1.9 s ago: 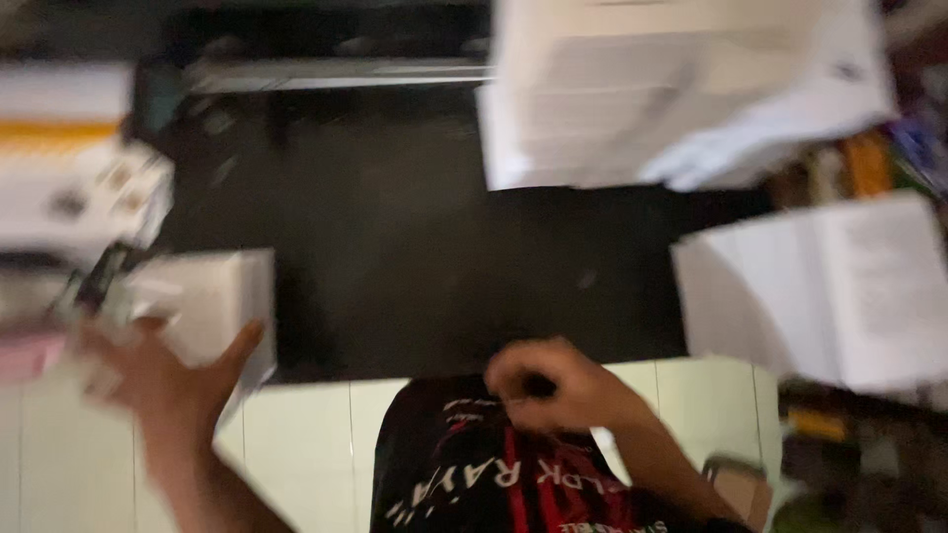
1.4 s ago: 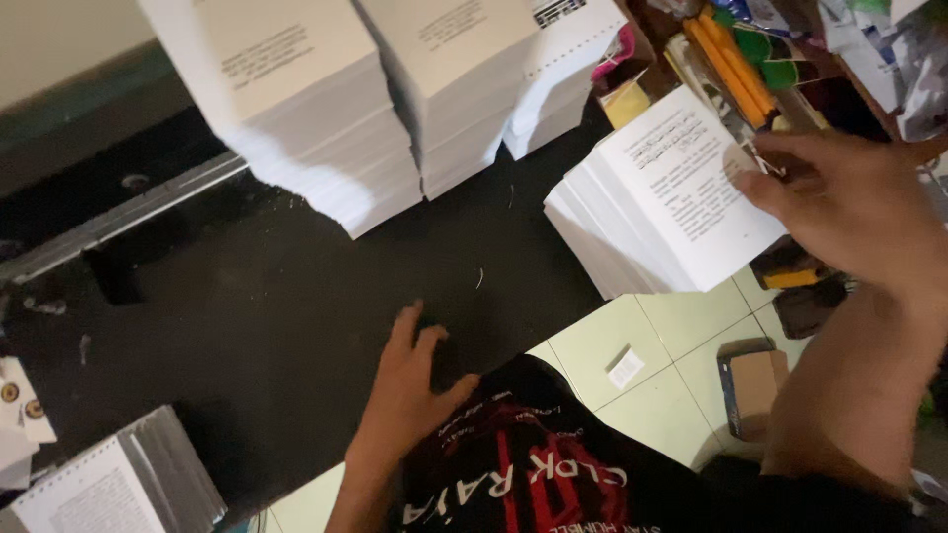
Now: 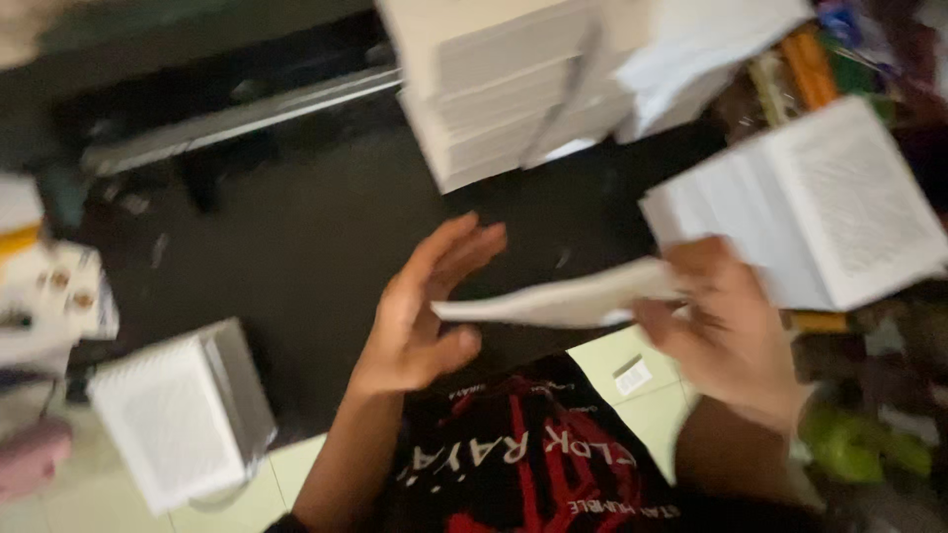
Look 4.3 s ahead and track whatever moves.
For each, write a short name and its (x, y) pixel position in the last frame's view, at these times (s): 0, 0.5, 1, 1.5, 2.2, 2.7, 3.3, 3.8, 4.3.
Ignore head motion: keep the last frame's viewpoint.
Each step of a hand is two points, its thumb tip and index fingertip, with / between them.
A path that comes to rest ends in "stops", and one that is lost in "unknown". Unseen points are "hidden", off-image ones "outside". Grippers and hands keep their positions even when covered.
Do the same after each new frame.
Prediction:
bundle of pages with Arabic text: (560, 299) (376, 274) (389, 263) (360, 235) (263, 196) (242, 172) (322, 290) (367, 297) (375, 283)
left hand: (476, 342)/(473, 240) (343, 295)/(339, 277) (371, 290)/(360, 286) (352, 291)/(340, 277) (330, 327)/(297, 308) (341, 337)/(310, 311) (304, 327)/(307, 299) (348, 329)/(345, 314) (355, 309)/(342, 308)
right hand: (653, 326)/(673, 293) (400, 284)/(403, 271) (397, 274)/(398, 267) (384, 279)/(403, 239) (299, 234)/(316, 190) (272, 211)/(296, 170) (386, 313)/(387, 274) (393, 313)/(393, 291) (396, 301)/(401, 294)

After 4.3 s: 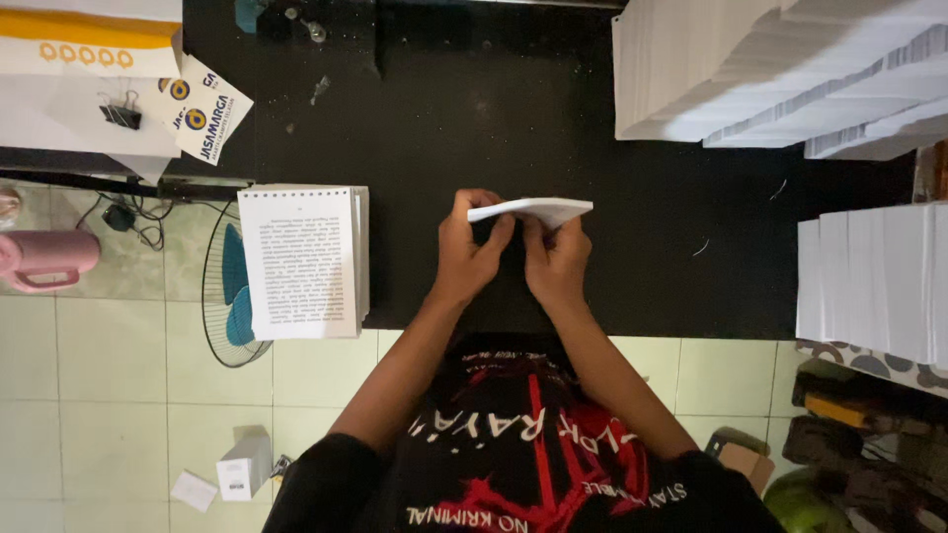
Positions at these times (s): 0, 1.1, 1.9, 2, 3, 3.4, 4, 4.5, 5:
bundle of pages with Arabic text: (530, 210) (411, 162) (359, 7) (357, 7) outside outside (382, 77) (365, 278) (189, 410)
left hand: (509, 228)/(494, 222) (451, 224)/(443, 210) (463, 270)/(444, 239) (463, 269)/(444, 239) (478, 273)/(460, 245) (476, 274)/(458, 247) (457, 266)/(459, 249) (433, 313)/(474, 258) (381, 373)/(319, 305)
right hand: (540, 236)/(546, 231) (488, 207)/(509, 153) (430, 65)/(461, 33) (430, 67)/(461, 34) (429, 68)/(459, 22) (429, 69)/(459, 26) (479, 165)/(519, 104) (511, 300)/(543, 228) (500, 301)/(507, 229)

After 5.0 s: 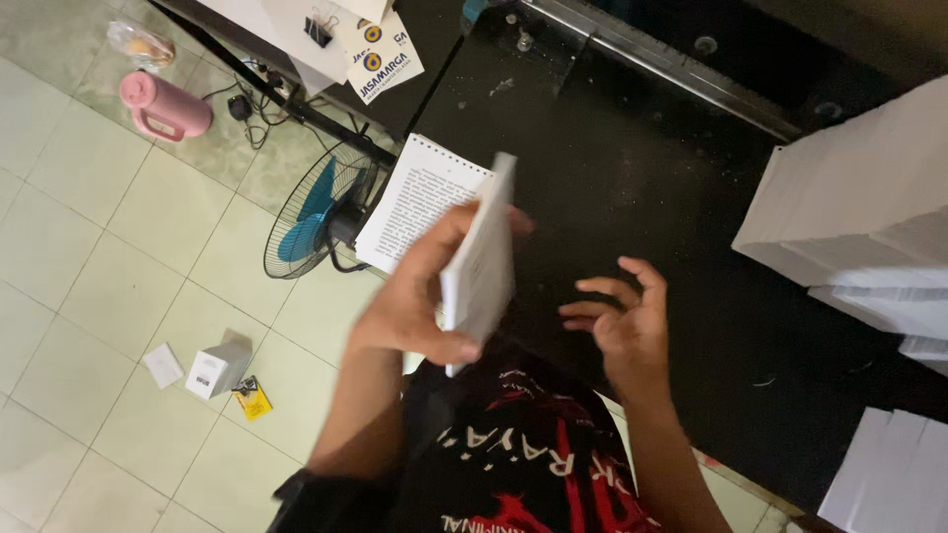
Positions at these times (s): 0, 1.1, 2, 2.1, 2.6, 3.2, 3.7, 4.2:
bundle of pages with Arabic text: (480, 264) (425, 201) stops
bundle of printed text pages: hidden hidden outside outside (783, 315) (690, 267) (636, 197) (606, 87)
left hand: (482, 332)/(463, 249) (733, 380)/(743, 319) (734, 440)/(741, 405) (744, 435)/(751, 399) (729, 318)/(758, 308) (656, 264)/(656, 258) (602, 226)/(601, 208) (578, 270)/(566, 235)
right hand: (598, 329)/(627, 272) outside outside outside (808, 363)/(831, 361) (689, 279)/(698, 279) (655, 257)/(692, 226) (605, 133)/(645, 120)

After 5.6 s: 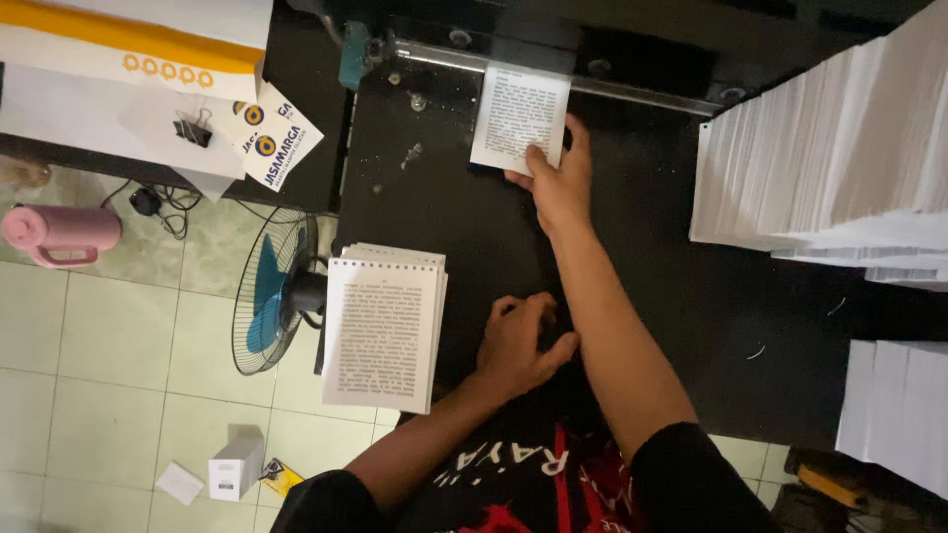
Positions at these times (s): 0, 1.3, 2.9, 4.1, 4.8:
bundle of printed text pages: (520, 120) (571, 407) (369, 335) stops
bundle of pages with black logo: outside outside outside outside (644, 301)
left hand: (573, 344)/(556, 313) outside/(588, 418) (699, 470)/(695, 423) (799, 452)/(803, 413) (644, 330)/(643, 315)
right hand: (533, 155)/(570, 126) (621, 475)/(665, 393) outside outside (651, 326)/(658, 319)

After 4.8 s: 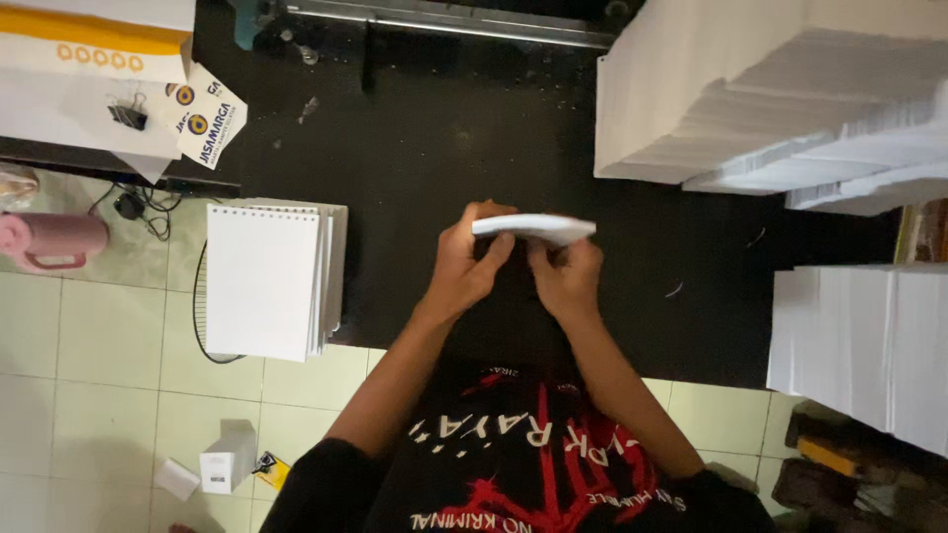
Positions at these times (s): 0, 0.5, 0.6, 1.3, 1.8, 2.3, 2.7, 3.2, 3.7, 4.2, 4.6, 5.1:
bundle of pages with black logo: (533, 227) (536, 245) (536, 238) (446, 194) (401, 93) (408, 65) (407, 69) (407, 68) (407, 70) (438, 138) (482, 210) (378, 305)
left hand: (514, 244)/(512, 230) (513, 251)/(501, 244) (507, 247)/(501, 236) (434, 230)/(433, 208) (436, 270)/(414, 239) (438, 273)/(419, 242) (440, 271)/(428, 243) (440, 265)/(435, 244) (435, 267)/(430, 249) (415, 266)/(434, 259) (376, 288)/(444, 245) (364, 457)/(363, 323)
right hand: (541, 251)/(546, 243) (531, 248)/(539, 243) (531, 247)/(536, 240) (471, 245)/(497, 202) (420, 142)/(454, 109) (417, 103)/(451, 74) (416, 102)/(450, 70) (416, 101)/(451, 67) (416, 102)/(453, 68) (449, 207)/(504, 147) (490, 299)/(557, 218) (426, 351)/(435, 261)

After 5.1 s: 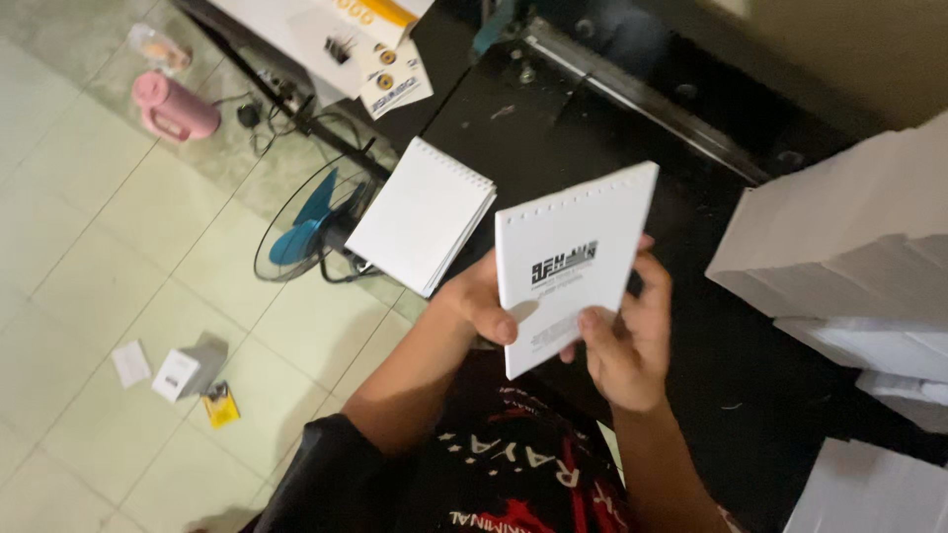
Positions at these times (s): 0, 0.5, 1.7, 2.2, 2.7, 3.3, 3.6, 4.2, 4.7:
bundle of pages with black logo: (570, 266) (407, 202) (433, 209) stops
bundle of printed text pages: hidden hidden outside outside outside (902, 503) (729, 336) (652, 303) (638, 297)
left hand: (522, 371)/(593, 265) (448, 273)/(405, 214) (648, 428)/(659, 381) (673, 425)/(685, 383) outside/(883, 522) (897, 471)/(925, 475) (728, 342)/(744, 326) (637, 303)/(634, 287) (611, 296)/(612, 288)
right hand: (589, 321)/(632, 256) (585, 294)/(585, 276) outside outside outside (883, 522)/outside (725, 359)/(747, 359) (646, 311)/(656, 309) (633, 307)/(644, 307)

